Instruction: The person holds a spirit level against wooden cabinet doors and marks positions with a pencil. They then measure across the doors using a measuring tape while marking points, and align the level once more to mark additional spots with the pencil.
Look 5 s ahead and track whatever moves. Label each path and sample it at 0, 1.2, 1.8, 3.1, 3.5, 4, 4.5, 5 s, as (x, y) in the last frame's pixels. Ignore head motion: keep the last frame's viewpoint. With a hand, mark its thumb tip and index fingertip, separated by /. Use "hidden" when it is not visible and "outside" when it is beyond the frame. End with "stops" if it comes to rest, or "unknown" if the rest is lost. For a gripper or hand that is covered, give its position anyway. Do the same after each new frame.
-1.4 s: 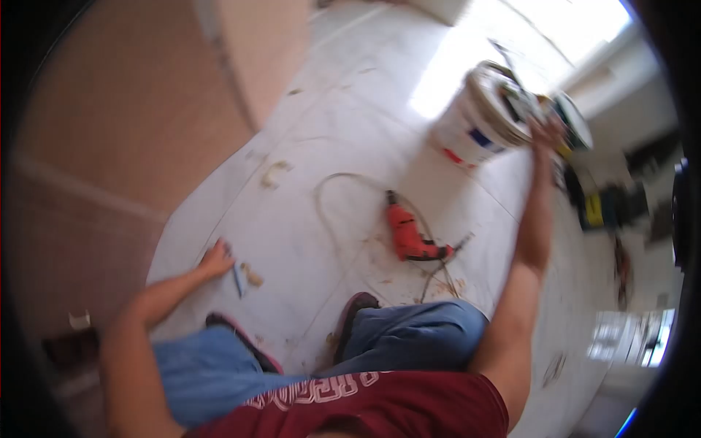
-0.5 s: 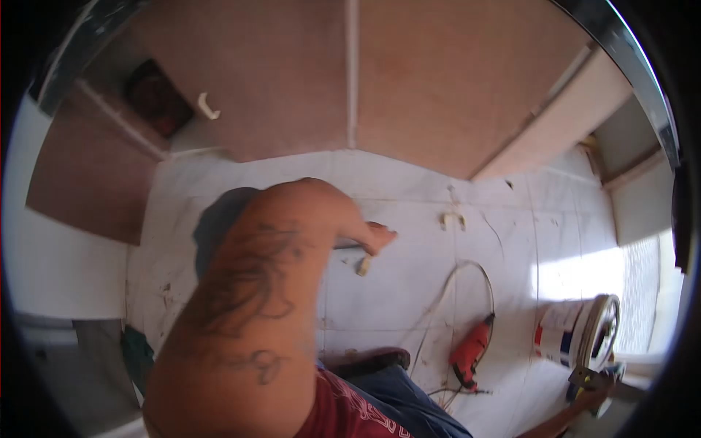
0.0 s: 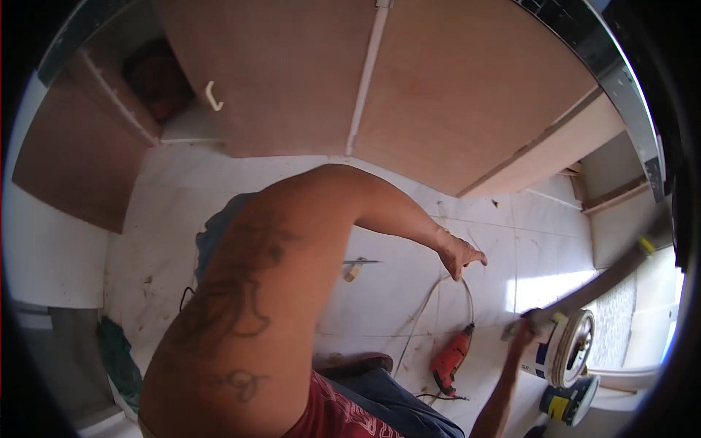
grey metal spirit level: (597, 287) (455, 193) (502, 187) (434, 132) (430, 136) (437, 132) stops
blue pencil: (363, 262) (363, 262) (363, 262) (363, 262) (363, 262) (376, 241) (469, 164) (475, 178)
left hand: (454, 280)/(480, 264) (487, 219)/(481, 220) (463, 191)/(493, 177) (415, 116)/(409, 117) (412, 119)/(408, 120) (415, 118)/(411, 121) (418, 117)/(414, 119) (418, 114)/(417, 119)
right hand: (526, 319)/(531, 317) (493, 246)/(489, 240) (457, 210)/(449, 193) (485, 152)/(477, 154) (404, 217)/(403, 213) (379, 256)/(379, 252) (481, 155)/(480, 162) (488, 138)/(476, 149)

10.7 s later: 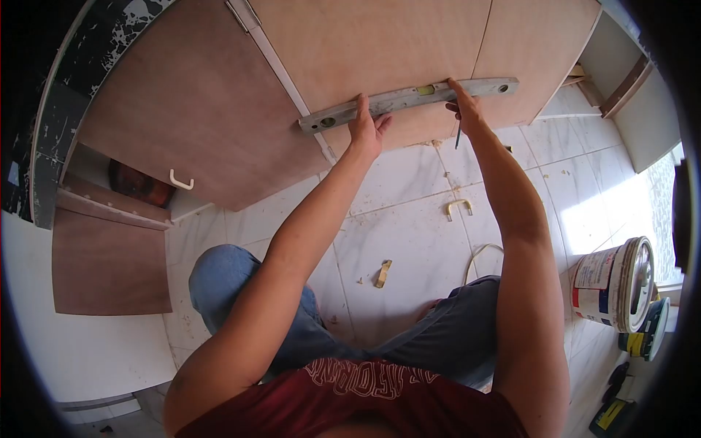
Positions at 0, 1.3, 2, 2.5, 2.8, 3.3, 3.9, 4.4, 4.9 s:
blue pencil: (458, 134) (458, 138) (476, 150) (405, 109) (331, 117) (310, 118) (352, 103) (461, 94) (459, 92)
left hand: (363, 94)/(367, 100) (362, 94)/(373, 100) (383, 107)/(378, 103) (384, 107)/(377, 106) (381, 109)/(368, 107) (381, 109)/(371, 108) (385, 107)/(377, 107) stops
right hand: (449, 80)/(450, 86) (450, 80)/(448, 87) (465, 112)/(460, 113) (415, 116)/(407, 113) (340, 123)/(336, 114) (326, 120)/(318, 116) (379, 111)/(371, 100) (473, 103)/(470, 101) (474, 104)/(469, 101)

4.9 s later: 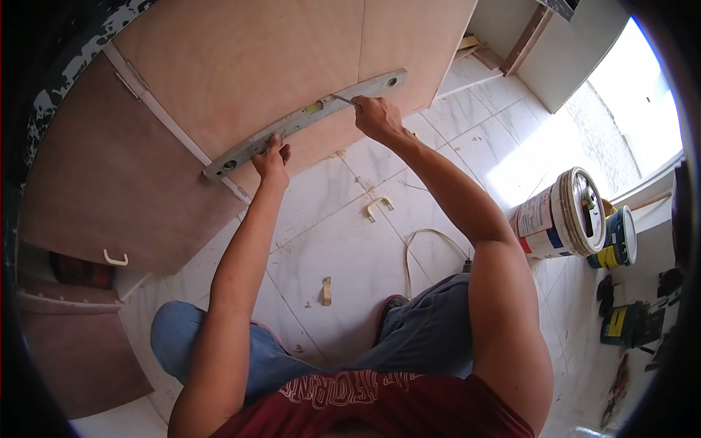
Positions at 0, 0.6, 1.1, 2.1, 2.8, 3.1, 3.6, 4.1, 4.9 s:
blue pencil: (345, 100) (355, 96) (342, 102) (369, 94) (389, 82) (379, 86) (396, 81) (394, 82) (383, 84)
right hand: (362, 107)/(356, 106) (365, 107)/(363, 110) (364, 109)/(357, 109) (380, 100)/(381, 103) (399, 94)/(396, 93) (392, 98)/(388, 96) (410, 93)/(406, 91) (404, 93)/(403, 91) (398, 90)/(396, 91)

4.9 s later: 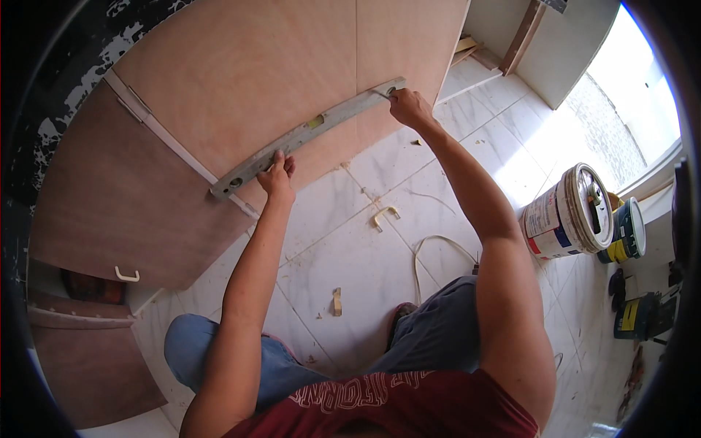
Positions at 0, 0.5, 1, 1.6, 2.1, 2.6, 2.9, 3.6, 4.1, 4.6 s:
grey metal spirit level: (302, 132) (297, 135) (296, 135) (299, 135) (306, 135) (324, 175) (323, 205) (316, 219) (348, 190) (348, 190)
blue pencil: (381, 94) (355, 108) (330, 121) (344, 111) (430, 112) (450, 106) (439, 95) (403, 103) (421, 134) hidden
light plywood cabinet door: (407, 46) (407, 46) (407, 46) (407, 46) (407, 46) (419, 98) (418, 122) (409, 126) (421, 44) (421, 44)
left hand: (281, 152)/(277, 154) (281, 151)/(280, 155) (281, 151)/(279, 154) (281, 152)/(276, 154) (265, 144)/(277, 148) (270, 181)/(283, 184) (265, 209)/(277, 215) (264, 221)/(274, 228) (336, 242)/(333, 242) (360, 268)/(365, 262)
right hand: (397, 100)/(395, 100) (368, 110)/(369, 120) (347, 126)/(346, 126) (363, 114)/(363, 116) (441, 118)/(440, 120) (452, 120)/(457, 116) (437, 108)/(430, 111) (408, 122)/(396, 117) (427, 145)/(425, 150) (374, 169)/(376, 168)

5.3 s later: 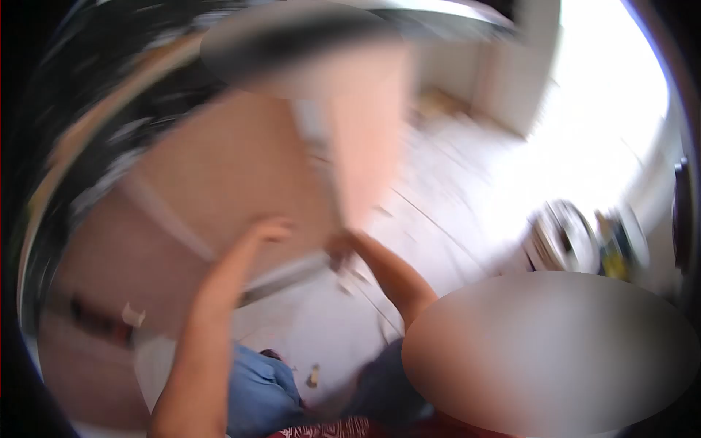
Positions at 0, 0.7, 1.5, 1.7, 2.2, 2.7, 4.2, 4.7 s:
tape measure with green blade: hidden hidden hidden (578, 220) (452, 198) (344, 168) (237, 216) (235, 211)
light plywood cabinet door: (370, 131) (370, 131) (370, 131) (370, 131) (370, 131) (370, 131) (370, 131) (366, 150)
wide plywood cabinet door: (235, 175) (238, 187) (239, 180) (243, 196) stops
left hand: (294, 240)/(296, 232) (313, 236)/(317, 229) (322, 232)/(333, 219) (315, 234)/(327, 222) (362, 199)/(378, 190) (324, 148)/(354, 159) (243, 215)/(239, 217) (240, 207)/(237, 208)
right hand: (342, 249)/(339, 243) (582, 227)/(583, 215) (569, 226)/(584, 224) (568, 220)/(582, 221) (458, 207)/(463, 193) (344, 138)/(348, 138) (326, 188)/(328, 182) (341, 182)/(340, 181)

